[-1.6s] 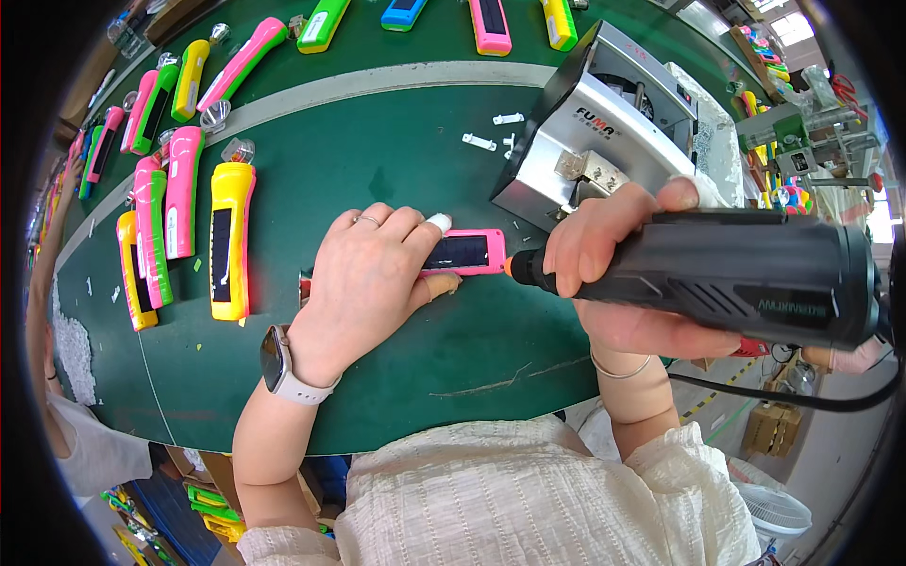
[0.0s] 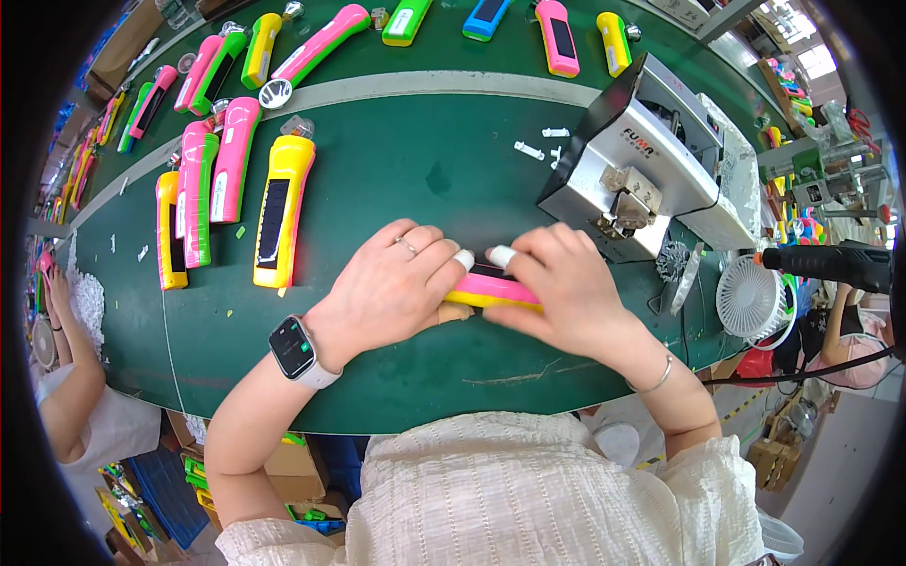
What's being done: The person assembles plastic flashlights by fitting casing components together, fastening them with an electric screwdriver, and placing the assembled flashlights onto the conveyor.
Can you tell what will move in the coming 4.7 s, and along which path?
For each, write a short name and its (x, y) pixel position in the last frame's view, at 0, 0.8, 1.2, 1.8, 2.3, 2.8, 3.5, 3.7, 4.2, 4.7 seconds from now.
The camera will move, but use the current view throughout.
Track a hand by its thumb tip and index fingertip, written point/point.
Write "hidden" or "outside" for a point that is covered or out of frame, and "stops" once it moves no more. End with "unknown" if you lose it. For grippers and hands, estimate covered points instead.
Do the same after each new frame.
black electric screwdriver: (835, 265) (835, 265) (835, 265) (828, 290) (774, 171) (712, 273) (794, 275) (775, 176) (728, 260) (757, 302)
pink and yellow flashlight: (460, 283) (459, 271) (483, 228) (503, 45) stops
yellow flashlight with green back: (405, 17) (405, 17) (405, 17) outside (462, 269) (463, 269) (477, 244) (477, 241) (478, 241) (477, 285)
left hand: (454, 315)/(460, 263) (464, 305)/(459, 259) (449, 220)/(471, 193) (439, 34)/outside (499, 308)/(512, 254) (501, 309)/(512, 259) (479, 280)/(490, 224) (481, 271)/(493, 212) (485, 272)/(497, 215) (469, 310)/(480, 248)
right hand: (496, 295)/(512, 270) (494, 303)/(500, 271) (795, 309)/(834, 326) (839, 328)/(829, 213) (794, 187)/(738, 108) (680, 320)/(626, 185) (804, 319)/(785, 178) (805, 192)/(750, 110) (713, 302)/(665, 169) (790, 386)/(766, 213)

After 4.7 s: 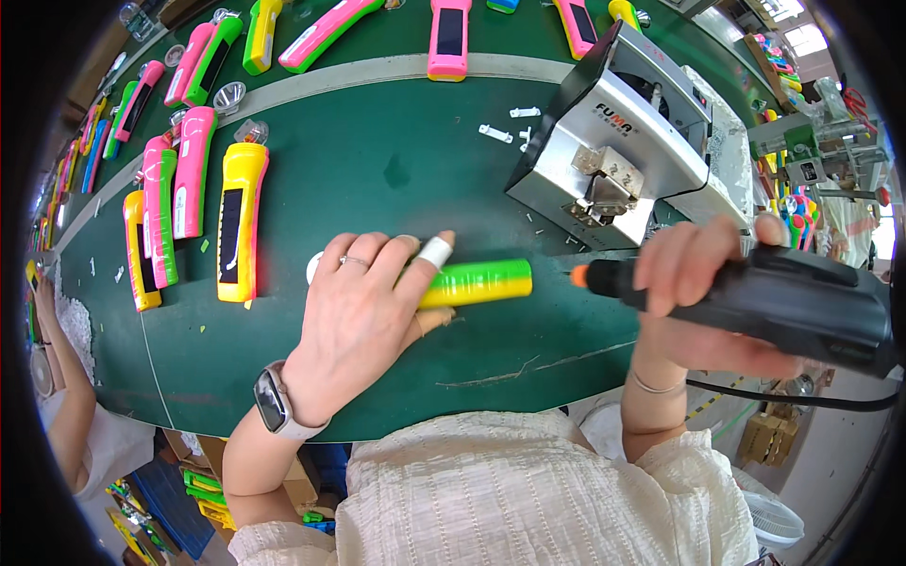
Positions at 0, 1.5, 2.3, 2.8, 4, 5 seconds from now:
black electric screwdriver: (750, 297) (812, 266) (808, 265) (781, 127) (804, 261) (718, 270)
yellow flashlight with green back: (442, 284) (420, 285) outside stops
green flashlight with pink back: (328, 30) (328, 30) outside (422, 276) (420, 252) (421, 260)
left hand: (436, 312)/(441, 246) (411, 305)/(416, 255) (336, 25)/outside (476, 304)/(480, 251) (445, 285)/(440, 224) (436, 295)/(438, 235)
right hand: (786, 392)/(762, 200) (462, 307)/(463, 268) (812, 313)/(808, 210) (781, 138)/(716, 62) (811, 360)/(778, 132) (752, 388)/(699, 164)

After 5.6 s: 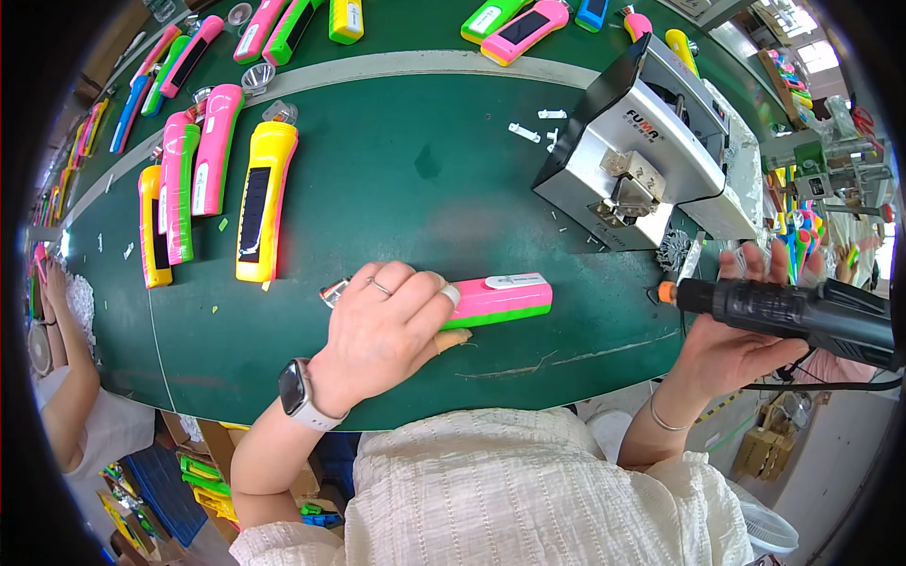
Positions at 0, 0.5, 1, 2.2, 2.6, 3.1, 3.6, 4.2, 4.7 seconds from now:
black electric screwdriver: (786, 311) (804, 265) (804, 265) (825, 262) (843, 221) (764, 257) (702, 250) (804, 172) (746, 253)
green flashlight with pink back: (460, 303) (457, 293) (447, 288) outside stops
green flashlight with yellow back: (345, 16) (345, 16) (345, 16) outside (442, 245) (440, 250) (437, 249) (472, 231) (473, 232)
left hand: (448, 336)/(446, 295) (445, 324)/(437, 274) (452, 324)/(450, 274) (388, 7)/outside (527, 305)/(548, 252) (490, 298)/(497, 247) (490, 298)/(493, 251) (474, 263)/(478, 205) (475, 263)/(479, 205)
right hand: (804, 353)/(803, 257) (563, 353)/(600, 311) (480, 304)/(495, 273) (813, 295)/(813, 211) (819, 222)/(780, 123) (761, 312)/(710, 150) (628, 339)/(599, 177) (841, 253)/(765, 97) (757, 370)/(705, 171)

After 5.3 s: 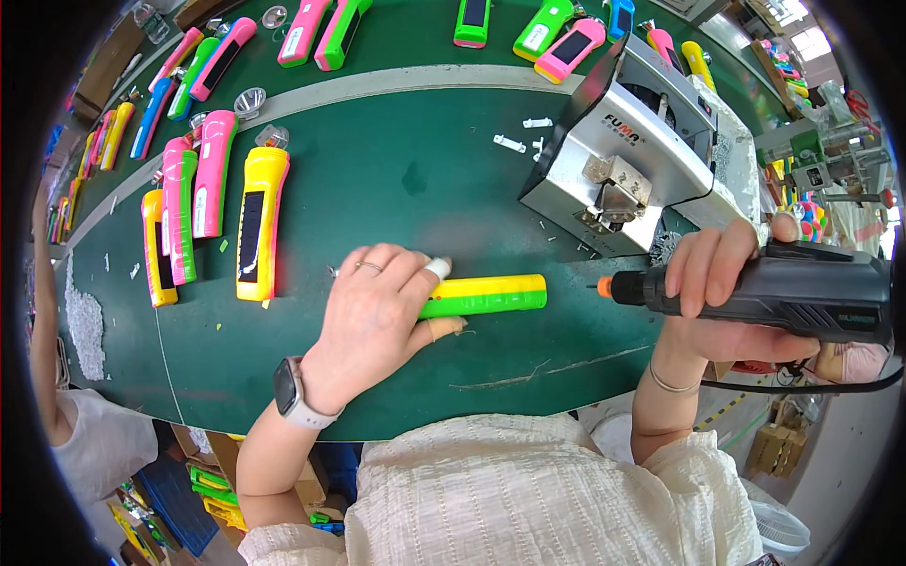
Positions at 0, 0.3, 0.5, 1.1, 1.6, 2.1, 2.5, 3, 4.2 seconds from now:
black electric screwdriver: (757, 287) (748, 275) (748, 281) (740, 282) (775, 286) (778, 150) (737, 266) (692, 297) (705, 277)
green flashlight with yellow back: (456, 297) (459, 284) (453, 244) (450, 115) (471, 5) stops
green flashlight with pink back: (341, 31) (341, 31) (341, 31) (341, 31) (400, 54) (431, 271) (443, 282) (440, 289) (454, 250)
left hand: (450, 324)/(448, 267) (448, 302)/(447, 244) (448, 271)/(453, 206) (418, 119)/(440, 77) (421, 94)/(441, 39) (482, 302)/(492, 245) (489, 317)/(497, 255) (491, 322)/(497, 268) (456, 280)/(451, 221)
right hand: (812, 380)/(786, 203) (791, 356)/(744, 197) (790, 358)/(744, 204) (764, 347)/(718, 215) (803, 362)/(770, 197) (839, 213)/(737, 78) (793, 364)/(719, 153) (739, 370)/(623, 178) (762, 371)/(675, 177)

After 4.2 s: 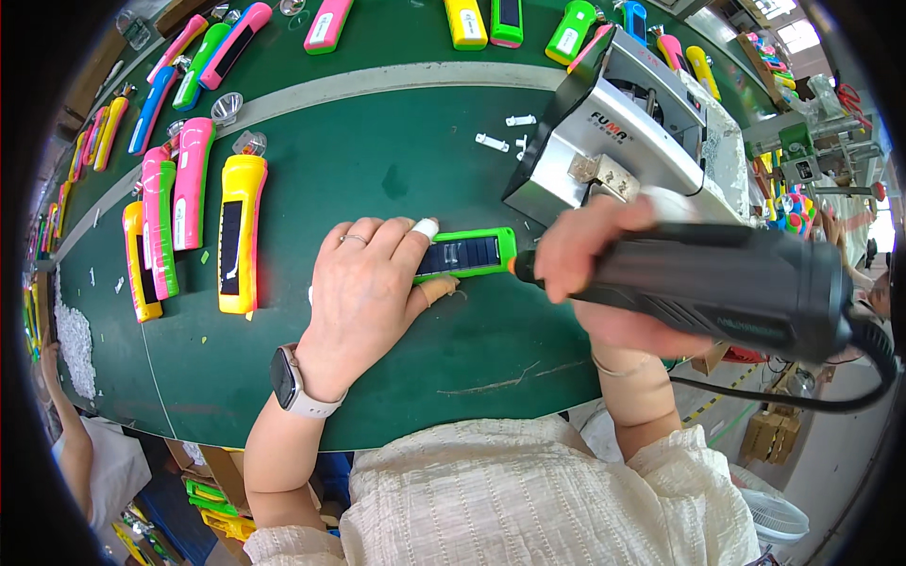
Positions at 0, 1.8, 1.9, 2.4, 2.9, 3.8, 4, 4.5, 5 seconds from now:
black electric screwdriver: (694, 280) (702, 294) (736, 282) (730, 218) (664, 253) (706, 260) (687, 262) (731, 279) (794, 266)
green flashlight with pink back: (432, 258) outside stops
green flashlight with pink back: (327, 23) outside outside (429, 285) (434, 278) (448, 254) (445, 252) (441, 282) (430, 307)
left hand: (437, 286)/(429, 226) (340, 34)/(302, 15) (387, 57)/(360, 6) (460, 311)/(470, 249) (464, 310)/(476, 250) (446, 283)/(444, 223) (447, 283)/(444, 226) (424, 308)/(423, 247) (416, 334)/(405, 288)
right hand: (753, 373)/(661, 178) (776, 366)/(731, 208) (795, 378)/(785, 192) (814, 302)/(738, 129) (718, 294)/(571, 193) (782, 339)/(698, 164) (749, 339)/(650, 179) (782, 376)/(742, 195) (729, 338)/(785, 300)

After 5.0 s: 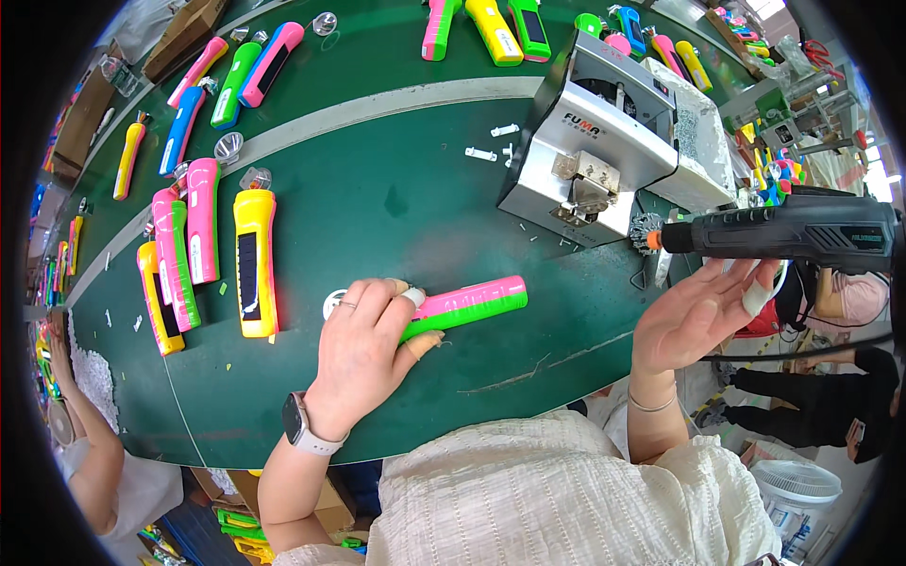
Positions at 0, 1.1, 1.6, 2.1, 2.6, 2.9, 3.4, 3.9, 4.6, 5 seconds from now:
black electric screwdriver: (781, 233) (781, 233) (778, 220) (717, 116) (689, 239) (671, 254) (733, 139) (695, 237) (737, 226) (728, 228)
green flashlight with pink back: (442, 310) (396, 122) (398, 25) stops
pink and blue flashlight: (270, 64) (270, 64) (262, 37) (424, 290) (426, 285) (426, 285) (437, 266) (441, 266) (441, 313) (431, 254)
left hand: (432, 341)/(418, 299) (373, 133)/(384, 95) (267, 35)/(234, 26) (492, 328)/(490, 269) (480, 321)/(482, 264) (482, 320)/(481, 266) (466, 292)/(465, 233) (460, 292)/(455, 241) (436, 341)/(426, 294) (431, 280)/(425, 225)
right hand: (723, 303)/(774, 260) (656, 285)/(704, 258) (783, 207)/(782, 155) (713, 112)/(691, 60) (651, 277)/(611, 148) (654, 317)/(580, 178) (812, 194)/(700, 64) (743, 324)/(633, 160) (802, 298)/(738, 152) (791, 298)/(723, 158)

